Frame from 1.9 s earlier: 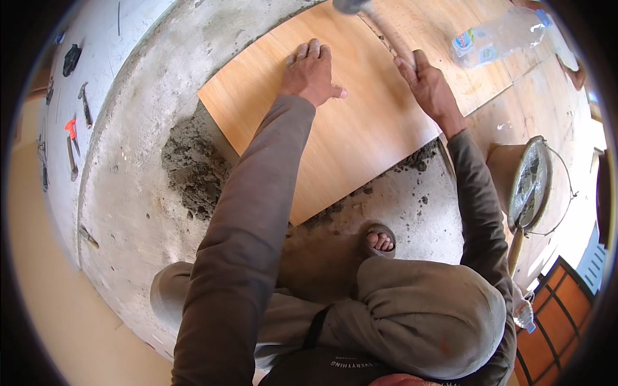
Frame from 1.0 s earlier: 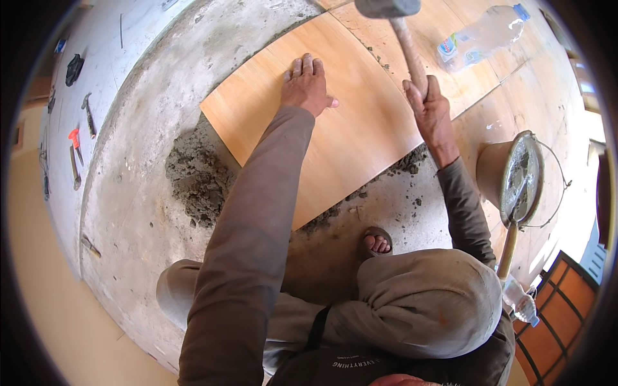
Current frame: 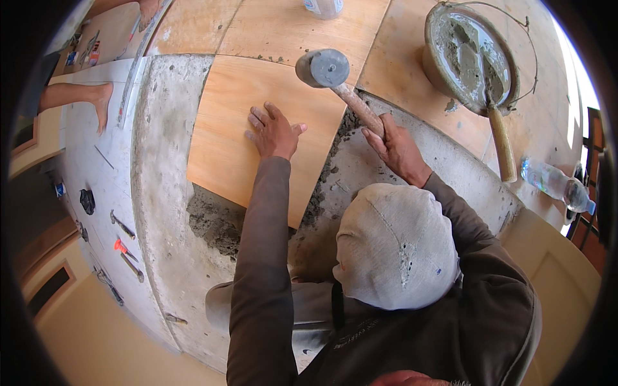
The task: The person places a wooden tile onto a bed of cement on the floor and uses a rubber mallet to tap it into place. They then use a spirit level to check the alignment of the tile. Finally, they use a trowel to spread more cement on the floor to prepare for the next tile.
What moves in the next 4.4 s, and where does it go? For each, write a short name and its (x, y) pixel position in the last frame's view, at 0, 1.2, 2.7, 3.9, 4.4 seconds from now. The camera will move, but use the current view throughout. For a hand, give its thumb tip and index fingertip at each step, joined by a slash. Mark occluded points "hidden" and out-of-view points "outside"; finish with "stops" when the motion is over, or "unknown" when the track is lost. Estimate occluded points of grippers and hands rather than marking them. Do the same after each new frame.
rubber mallet with wooden handle: (348, 95) (348, 156) (321, 199) (307, 67) (247, 84)
left hand: (302, 129)/(264, 106) (273, 180)/(248, 134) (273, 178)/(251, 131) (258, 147)/(227, 119) (258, 152)/(227, 124)
right hand: (364, 133)/(380, 129) (375, 173)/(380, 162) (357, 205)/(359, 196) (338, 103)/(349, 94) (287, 111)/(301, 102)

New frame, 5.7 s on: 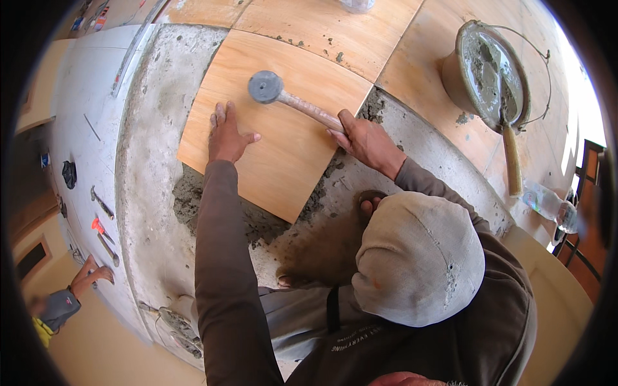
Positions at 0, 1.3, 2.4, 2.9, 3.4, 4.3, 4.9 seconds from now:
rubber mallet with wooden handle: (294, 102) (225, 115) (303, 62) (244, 21) (249, 36) (317, 44) (345, 93)
left hand: (257, 136)/(231, 102) (258, 153)/(217, 141) (232, 112)/(215, 96) (263, 109)/(236, 85) (263, 106)/(237, 82) (269, 117)/(247, 89) (300, 134)/(271, 99)
right hand: (330, 133)/(346, 125) (267, 127)/(276, 112) (340, 97)/(342, 90) (269, 44)/(288, 35) (274, 65)/(293, 56) (344, 95)/(364, 96) (370, 131)/(382, 124)

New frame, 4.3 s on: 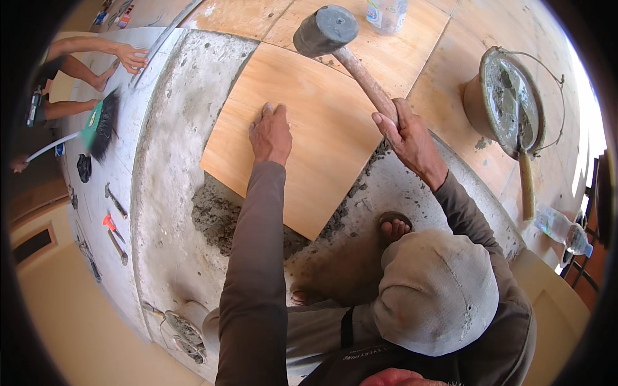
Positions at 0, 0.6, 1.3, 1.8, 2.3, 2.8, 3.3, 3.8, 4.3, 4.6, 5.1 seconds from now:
rubber mallet with wooden handle: (351, 64) (375, 114) (362, 106) (322, 96) (254, 55) (296, 85) (335, 121) (344, 128) (344, 166) (361, 179) (338, 189)
left hand: (298, 132)/(277, 103) (328, 152)/(301, 115) (325, 149)/(299, 112) (307, 152)/(280, 117) (295, 155)/(260, 126) (301, 150)/(266, 121) (286, 183)/(264, 143) (290, 182)/(263, 141) (291, 181)/(265, 141) (290, 180)/(264, 139) (285, 185)/(263, 145)
right hand: (376, 117)/(394, 118) (397, 154)/(409, 147) (380, 151)/(394, 148) (354, 153)/(365, 141) (295, 98)/(315, 92) (325, 116)/(343, 111) (364, 157)/(380, 149) (363, 173)/(377, 169) (374, 191)/(385, 185) (382, 210)/(391, 205) (373, 214)/(379, 205)

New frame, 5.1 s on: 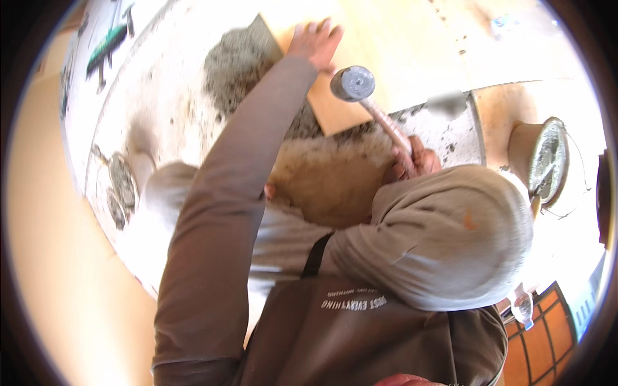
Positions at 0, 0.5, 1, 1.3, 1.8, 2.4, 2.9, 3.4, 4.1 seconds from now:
rubber mallet with wooden handle: (373, 110) (398, 19) outside outside outside outside outside (395, 2) (453, 92)
left hand: (323, 76)/(330, 31) (332, 76)/(339, 29) (333, 77)/(339, 30) (332, 78)/(337, 32) (332, 79)/(334, 36) (332, 78)/(336, 36) (330, 78)/(336, 32) (336, 72)/(332, 28) (363, 81)/(369, 35)
right hand: (390, 152)/(398, 149) (408, 68)/(418, 62) (368, 29)/(382, 29) (332, 14)/(347, 10) (318, 14)/(335, 8) (326, 11)/(344, 9) (363, 21)/(381, 27) (400, 59)/(414, 67) (448, 129)/(455, 133)

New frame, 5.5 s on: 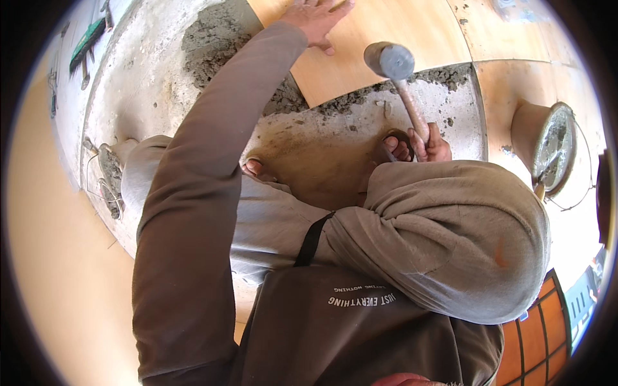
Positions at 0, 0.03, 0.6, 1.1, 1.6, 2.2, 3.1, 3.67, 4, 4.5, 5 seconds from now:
rubber mallet with wooden handle: (403, 89) (401, 83) (392, 99) (380, 80) (411, 58) (442, 65) (481, 100) (457, 46) outside outside outside
left hand: (330, 51)/outside (329, 49)/outside (326, 48)/outside (325, 51)/(347, 1) (354, 50)/outside (366, 52)/(341, 0) (436, 20)/(446, 4) outside (350, 4)/outside stops
right hand: (412, 135)/(422, 134) (411, 132)/(420, 133) (401, 131)/(411, 129) (402, 124)/(407, 129) (423, 121)/(435, 122) (443, 114)/(451, 120) (468, 138)/(461, 148) (453, 90)/(448, 99) (441, 11)/(450, 19) outside outside

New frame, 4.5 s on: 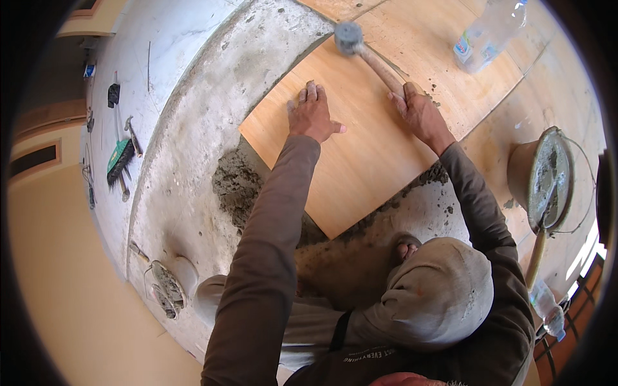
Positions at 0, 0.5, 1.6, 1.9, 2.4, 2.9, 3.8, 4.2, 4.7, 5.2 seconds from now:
rubber mallet with wooden handle: (370, 59) (360, 33) (382, 117) (382, 141) (409, 172) (407, 145) (374, 192) (379, 175) (386, 152) (277, 92)
left hand: (337, 130)/(313, 89) (335, 130)/(309, 90) (333, 127)/(311, 88) (345, 158)/(329, 114) (358, 181)/(347, 131) (343, 177)/(337, 126) (317, 185)/(310, 136) (233, 141)/(214, 125) (283, 172)/(268, 160) (317, 181)/(294, 157)
right hand: (388, 85)/(404, 91) (380, 85)/(399, 90) (400, 163)/(416, 162) (411, 198)/(427, 195) (419, 216)/(431, 214) (416, 207)/(427, 209) (397, 227)/(401, 224) (445, 254)/(448, 256) (405, 200)/(418, 197) (312, 136)/(329, 130)

